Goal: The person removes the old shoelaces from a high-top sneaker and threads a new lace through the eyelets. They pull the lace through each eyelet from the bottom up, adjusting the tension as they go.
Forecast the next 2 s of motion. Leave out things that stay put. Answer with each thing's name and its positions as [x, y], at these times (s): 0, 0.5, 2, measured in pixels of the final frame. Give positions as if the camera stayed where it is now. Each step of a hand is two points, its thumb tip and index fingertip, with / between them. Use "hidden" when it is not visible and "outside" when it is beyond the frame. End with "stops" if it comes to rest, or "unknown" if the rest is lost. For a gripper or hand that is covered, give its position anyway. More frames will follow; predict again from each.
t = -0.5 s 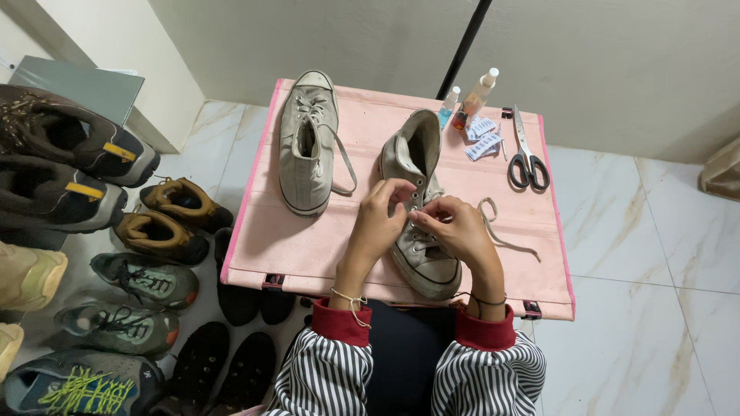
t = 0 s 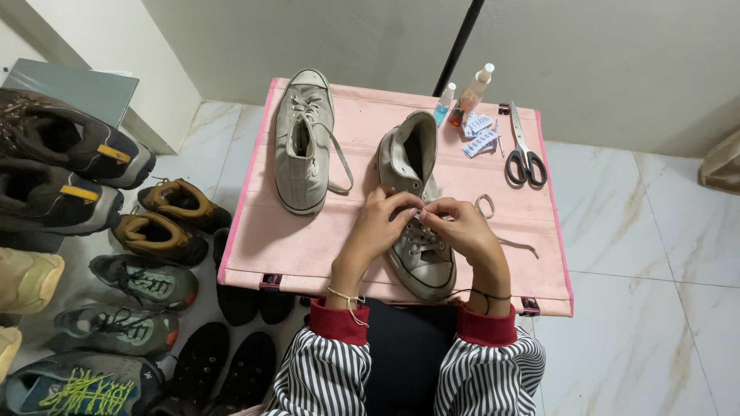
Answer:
left hand: [413, 212]/[421, 205] [414, 209]/[414, 206] [412, 206]/[412, 190]

